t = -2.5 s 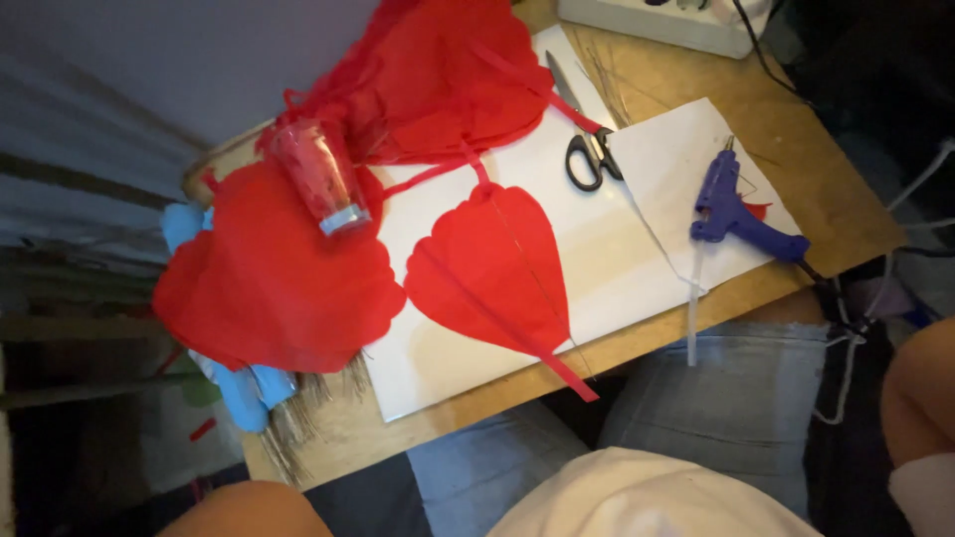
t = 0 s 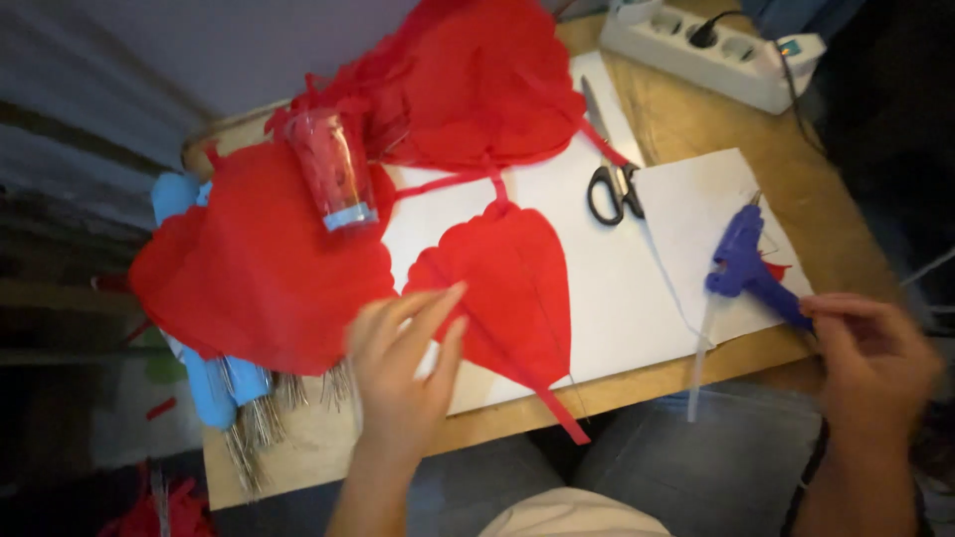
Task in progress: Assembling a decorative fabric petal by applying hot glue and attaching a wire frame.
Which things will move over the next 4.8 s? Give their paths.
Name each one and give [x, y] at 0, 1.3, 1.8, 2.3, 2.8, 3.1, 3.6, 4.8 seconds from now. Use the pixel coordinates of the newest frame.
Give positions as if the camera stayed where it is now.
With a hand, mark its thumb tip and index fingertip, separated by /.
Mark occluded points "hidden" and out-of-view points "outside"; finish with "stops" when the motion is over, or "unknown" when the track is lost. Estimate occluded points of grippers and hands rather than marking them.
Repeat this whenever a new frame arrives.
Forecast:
blue hot glue gun: [743, 264] [749, 262] [765, 257] [771, 257] [867, 238] [673, 267] [560, 241] [555, 243]
small white paper sheet: [713, 243] [713, 243] [723, 228] [744, 223] [727, 233] stops
left hand: [456, 325]/[455, 296] [562, 329]/[516, 242] [563, 331]/[517, 243] [565, 330]/[519, 242] [562, 330]/[518, 242] [558, 332]/[515, 242] [548, 332]/[508, 242] [546, 331]/[506, 242]
right hand: [831, 312]/[829, 308] [764, 303]/[769, 256] [762, 292]/[787, 261] [774, 294]/[795, 258] [820, 285]/[871, 250] [658, 297]/[653, 290] [554, 265]/[558, 261] [551, 268]/[559, 259]

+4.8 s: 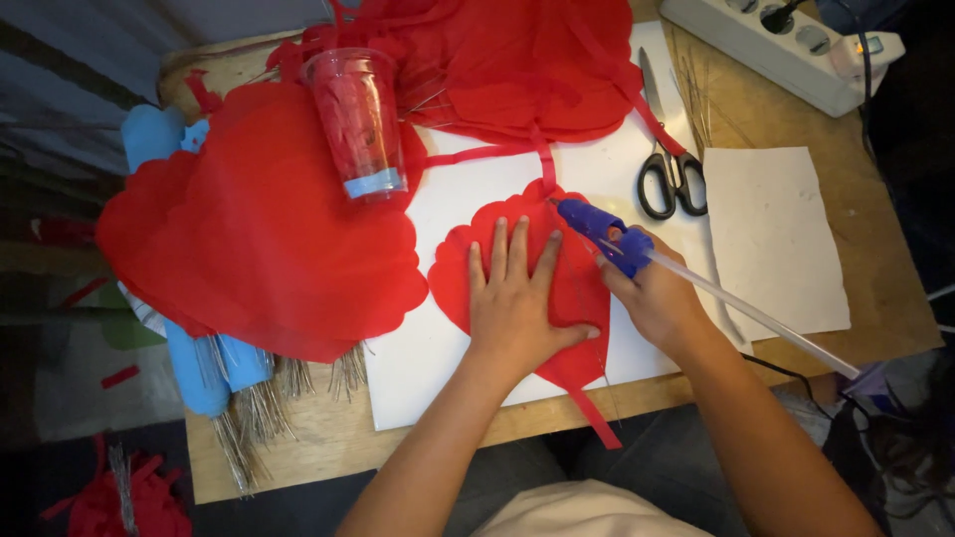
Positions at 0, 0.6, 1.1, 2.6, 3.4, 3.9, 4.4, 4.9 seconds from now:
blue hot glue gun: [607, 237] [607, 243] [607, 244] [771, 263] stops
right hand: [602, 266]/[609, 256] [602, 270]/[611, 258] [602, 273]/[615, 268] [576, 194]/[575, 180] [561, 231]/[556, 219] [569, 245]/[558, 237] [589, 213]/[557, 194] [584, 241]/[562, 223]

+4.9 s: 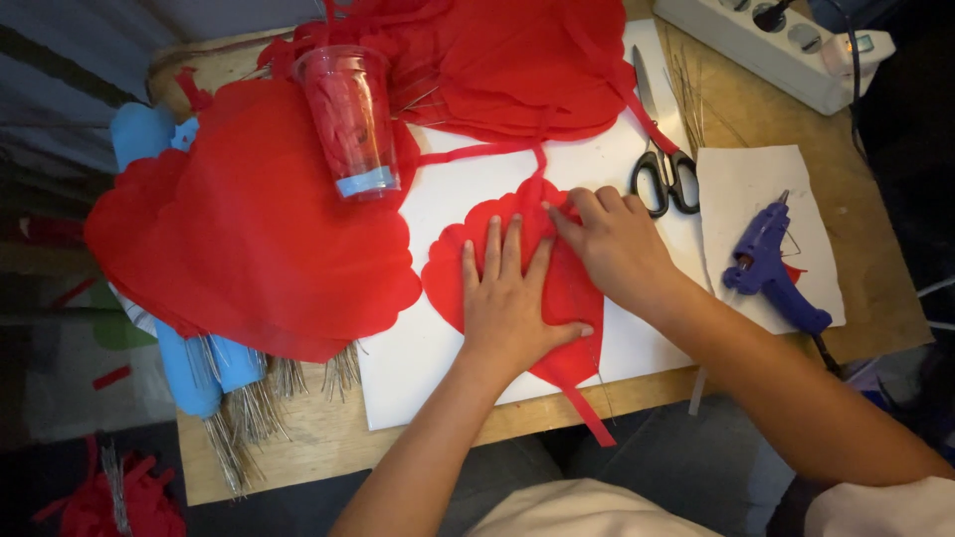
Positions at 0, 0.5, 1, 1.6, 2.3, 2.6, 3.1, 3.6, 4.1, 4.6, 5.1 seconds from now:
blue hot glue gun: [762, 261] [762, 261] [762, 261] [762, 261] [762, 261] [762, 261] [762, 261] [762, 261] [762, 261] [767, 258] [786, 254]
narrow red fabric strip: [540, 167] [554, 157] [560, 170] [557, 161] [527, 186] [541, 174] [545, 165] stops
left hand: [589, 331]/[549, 235] [591, 331]/[551, 235] [591, 332]/[550, 234] [584, 337]/[553, 242] [589, 335]/[555, 238] [596, 335]/[562, 237] [596, 340]/[563, 233] [605, 340]/[572, 201] [608, 338]/[574, 209] [604, 340]/[569, 207] [604, 339]/[564, 204]
right hand: [580, 237]/[558, 219] [579, 212]/[558, 203] [582, 246]/[575, 238] [544, 193]/[558, 203] [538, 182]/[537, 182] [528, 137]/[529, 137] [574, 194]/[570, 167] [796, 319]/[816, 274] [787, 317]/[820, 281] [786, 308]/[814, 267] [785, 297]/[812, 265]

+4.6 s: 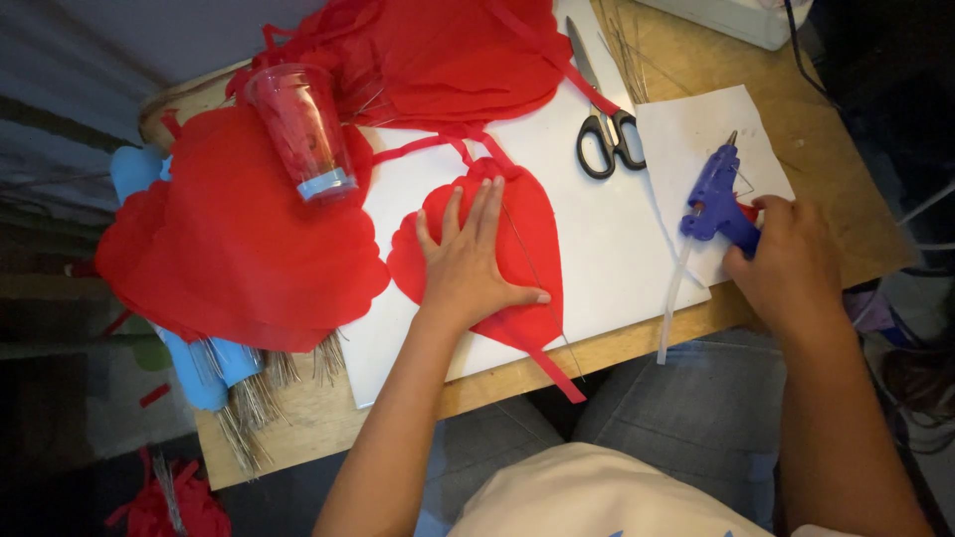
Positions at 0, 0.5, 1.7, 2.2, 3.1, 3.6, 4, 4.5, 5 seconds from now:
blue hot glue gun: [716, 203] [733, 195] [838, 192] [864, 199] [563, 221] [541, 213] [543, 211] [541, 216] [545, 222]
small white paper sheet: [713, 182] [709, 176] [751, 181] [697, 194] stops
left hand: [550, 300]/[497, 179] [551, 299]/[491, 177] [555, 291]/[498, 176] [552, 295]/[499, 176] [536, 297]/[479, 172] [527, 294]/[475, 170] stops
right hand: [734, 248]/[759, 203] [731, 237]/[757, 202] [792, 210]/[814, 197] [803, 210]/[812, 194] [552, 251]/[567, 235] [534, 239]/[542, 235] [532, 238]/[541, 233] [541, 247]/[553, 242] [544, 252]/[558, 250]

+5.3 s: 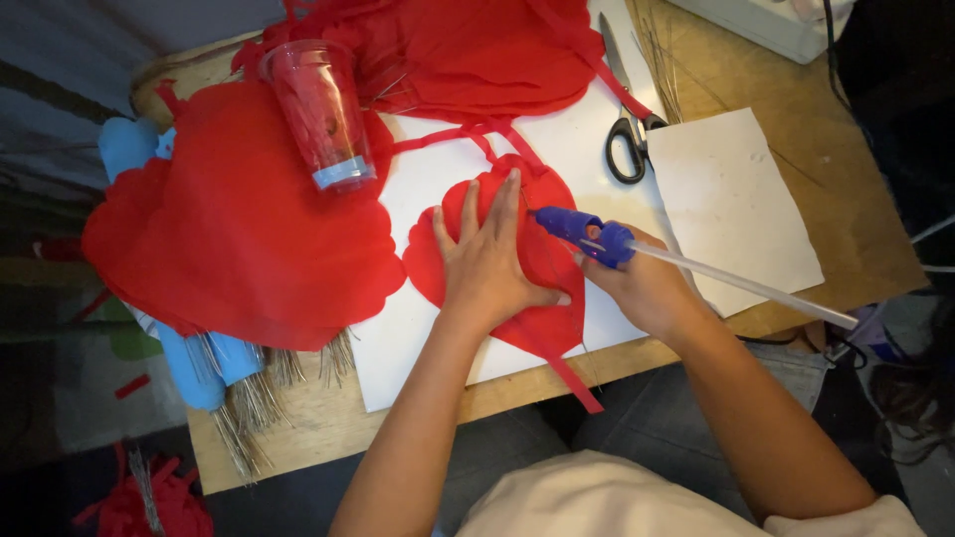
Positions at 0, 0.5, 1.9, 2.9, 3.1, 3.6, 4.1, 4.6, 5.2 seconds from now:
blue hot glue gun: [588, 236] [595, 240] [599, 264] [730, 222] stops
narrow red fabric strip: [518, 142] [518, 142] [518, 142] [497, 142] [492, 148] [548, 204] [561, 258] [549, 258] [555, 269]
left hand: [559, 300]/[516, 171] [559, 298]/[516, 171] [562, 302]/[520, 174] [559, 303]/[495, 194] [560, 299]/[495, 193] [558, 305]/[509, 183] [562, 306]/[519, 188] stops
right hand: [580, 267]/[595, 263] [582, 267]/[599, 265] [603, 293]/[618, 273] [501, 156]/[510, 139] [475, 155]/[486, 140] [549, 225]/[545, 194] [614, 220]/[589, 199] [580, 287]/[578, 281] [572, 301]/[573, 327]

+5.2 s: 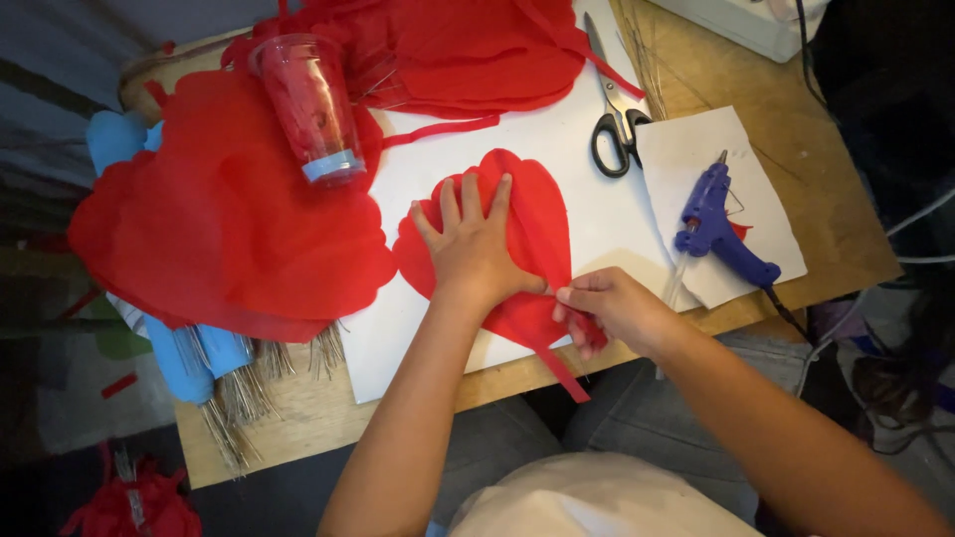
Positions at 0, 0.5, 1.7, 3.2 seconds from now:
left hand: [547, 291]/[502, 179] [551, 290]/[501, 180] [544, 263]/[502, 181] [545, 270]/[510, 194]
right hand: [557, 292]/[558, 318] [566, 306]/[565, 332] [570, 321]/[573, 342] [570, 260]/[541, 233]

